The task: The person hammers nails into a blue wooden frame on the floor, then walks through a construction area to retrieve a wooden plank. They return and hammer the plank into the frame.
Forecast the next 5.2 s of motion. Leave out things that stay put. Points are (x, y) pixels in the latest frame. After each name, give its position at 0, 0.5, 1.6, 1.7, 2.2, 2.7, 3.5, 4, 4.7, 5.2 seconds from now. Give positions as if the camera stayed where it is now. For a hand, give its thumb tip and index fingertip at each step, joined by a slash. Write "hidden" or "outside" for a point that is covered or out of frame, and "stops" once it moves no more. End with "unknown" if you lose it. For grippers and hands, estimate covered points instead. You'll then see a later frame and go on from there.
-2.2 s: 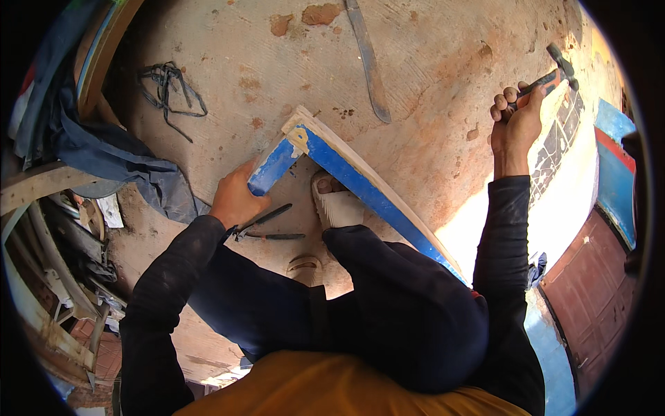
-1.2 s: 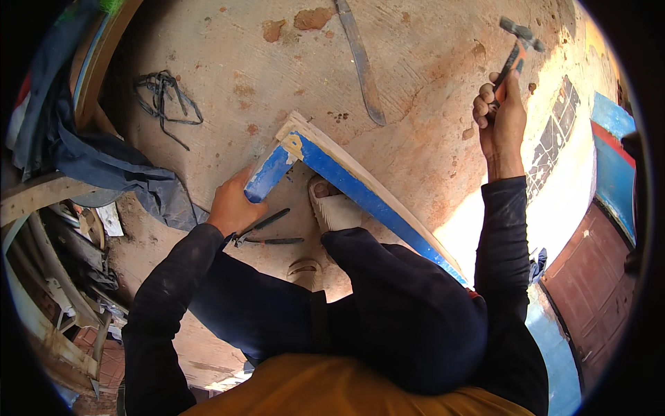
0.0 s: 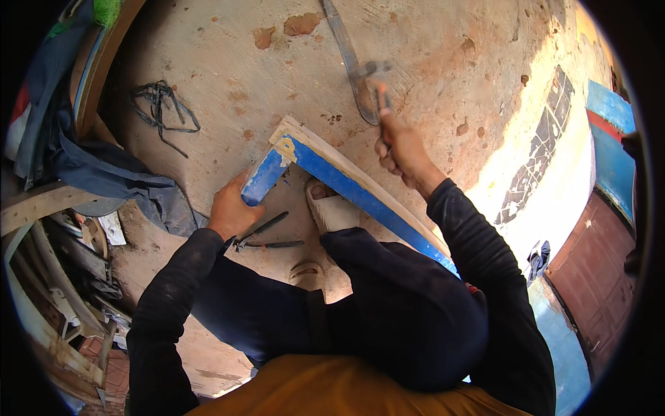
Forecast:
hammer with orange and black handle: (382, 98) (361, 95) (364, 97) (411, 64) (307, 58) (284, 49) stops
left hand: (257, 205)/(248, 172) (257, 208)/(249, 173) (259, 206)/(248, 171) (260, 207)/(250, 172) (268, 198)/(260, 168) (338, 319)/(326, 290) outside/(343, 409) outside/(244, 404) unknown
right hand: (387, 106)/(385, 132) (371, 105)/(372, 132) (378, 105)/(385, 135) (417, 74)/(404, 103) (327, 102)/(344, 79) (463, 279)/(467, 261) (456, 398)/(458, 371) (544, 396)/(563, 372) unknown

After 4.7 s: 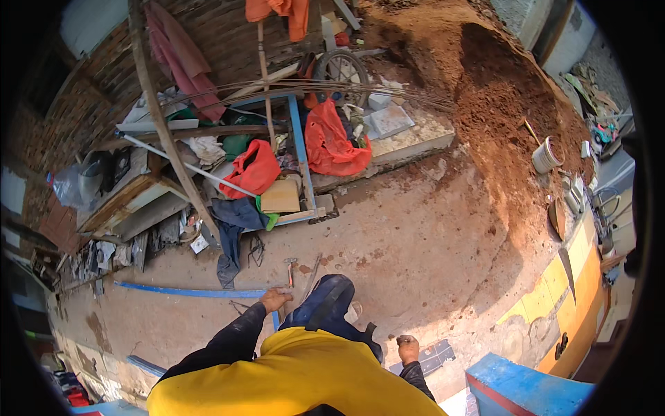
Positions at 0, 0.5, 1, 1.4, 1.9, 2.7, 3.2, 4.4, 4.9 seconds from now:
left hand: (291, 298)/(291, 293) (345, 214)/(336, 217) (415, 76)/(417, 80) (347, 63)/(350, 67) (372, 43)/(370, 46) outside outside outside outside
right hand: (397, 340)/(399, 338) (460, 260)/(459, 261) (470, 166)/(468, 172) (482, 82)/(481, 84) (414, 24)/(415, 27) (405, 8)/(405, 11) outside outside outside

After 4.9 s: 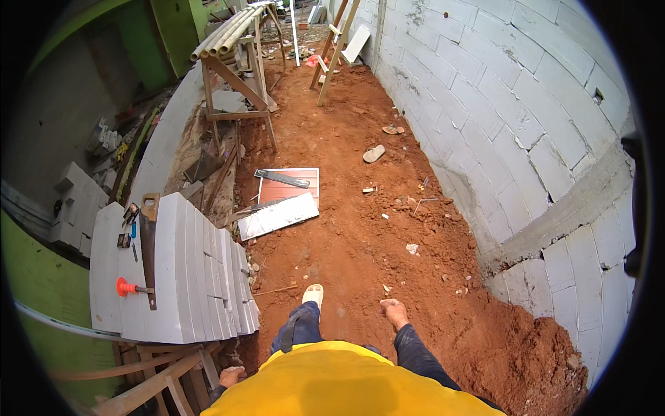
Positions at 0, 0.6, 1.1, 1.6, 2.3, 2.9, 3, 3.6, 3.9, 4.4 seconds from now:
left hand: (243, 366)/(245, 368) (298, 152)/(296, 157) (294, 178)/(297, 182) (294, 51)/(293, 55) (271, 75)/(271, 79) (281, 46)/(280, 48) (284, 50)/(285, 52) (302, 32)/(302, 35) (309, 24)/(308, 27) (299, 32)/(300, 34)
right hand: (382, 301)/(381, 303) (398, 214)/(398, 220) (350, 83)/(350, 86) (331, 85)/(336, 89) (304, 51)/(306, 55) (325, 54)/(325, 56) (329, 51)/(329, 52) (334, 32)/(337, 35) (340, 35)/(341, 37) (335, 23)/(336, 25)

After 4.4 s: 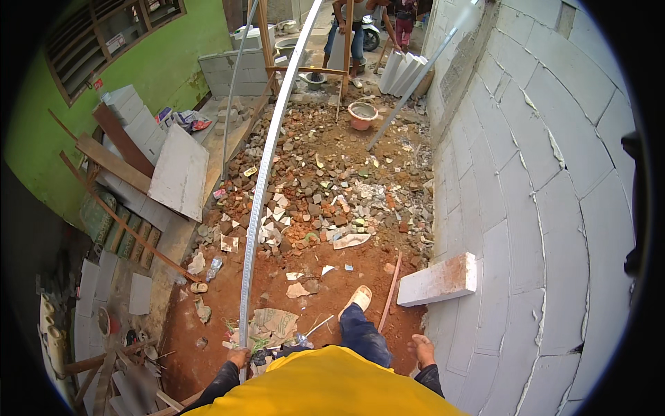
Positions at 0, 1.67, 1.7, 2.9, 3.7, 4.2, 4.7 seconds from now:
left hand: (248, 349)/(250, 351) (335, 132)/(335, 139) (337, 132)/(337, 138) (317, 107)/(313, 112) (277, 67)/(281, 76) (276, 80)/(276, 90) (282, 38)/(280, 46)
right hand: (414, 337)/(412, 338) (409, 72)/(407, 77) (405, 70)/(402, 76) (383, 111)/(386, 119) (328, 14)/(331, 17) (333, 35)/(334, 37) (356, 47)/(356, 50)

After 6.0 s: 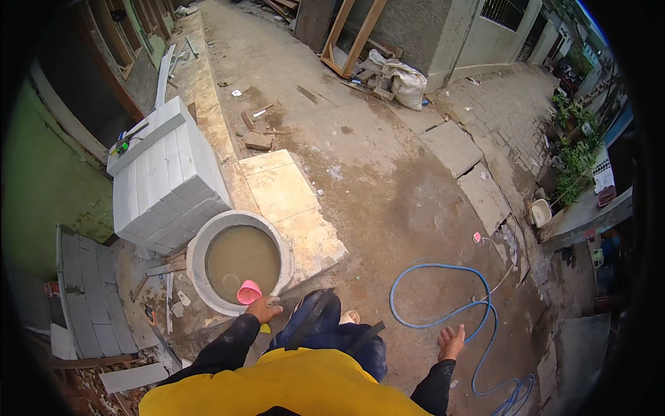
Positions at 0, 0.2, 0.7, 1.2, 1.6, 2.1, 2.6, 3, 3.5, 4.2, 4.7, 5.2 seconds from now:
left hand: (277, 308)/(272, 299) (250, 331)/(251, 332) (372, 93)/(369, 91) (294, 142)/(294, 146) (292, 88)/(292, 97) (260, 39)/(258, 44) (257, 47)/(257, 51) (236, 9)/(234, 12) (246, 25)/(245, 29) (216, 3)/(214, 6) (183, 14)/(179, 17) (156, 30)/(155, 33)
right hand: (456, 325)/(451, 324) (449, 199)/(447, 198) (428, 175)/(428, 183) (395, 79)/(395, 85) (351, 54)/(352, 55) (329, 36)/(330, 40) (277, 9)/(280, 11) (289, 16)/(290, 19) (266, 1)/(267, 3) (252, 7)/(254, 9) (214, 4)/(215, 5) (205, 7)/(207, 8)

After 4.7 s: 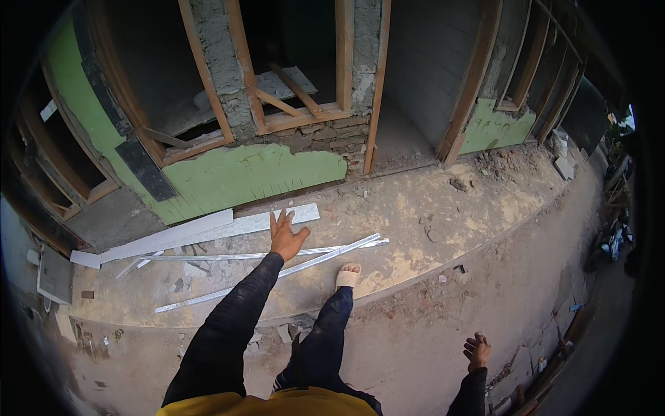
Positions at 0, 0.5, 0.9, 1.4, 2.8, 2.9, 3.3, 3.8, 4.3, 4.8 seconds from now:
long light-brown wooden plank: (297, 90) (297, 90) (293, 83) (291, 98) (238, 361) (221, 380) outside hidden hidden (78, 399)
left hand: (308, 229)/(291, 212) (317, 125)/(317, 129) (306, 112)/(307, 113) (257, 202)/(260, 203) outside outside unknown
right hand: (474, 337)/(471, 338) (434, 315)/(431, 324) (450, 286)/(447, 294) (343, 134)/(334, 155) (236, 326)/(237, 327) (219, 341)/(222, 343) (150, 395)/(157, 399) (110, 394)/(120, 393) (104, 354)/(109, 353) (75, 356)/(78, 356)

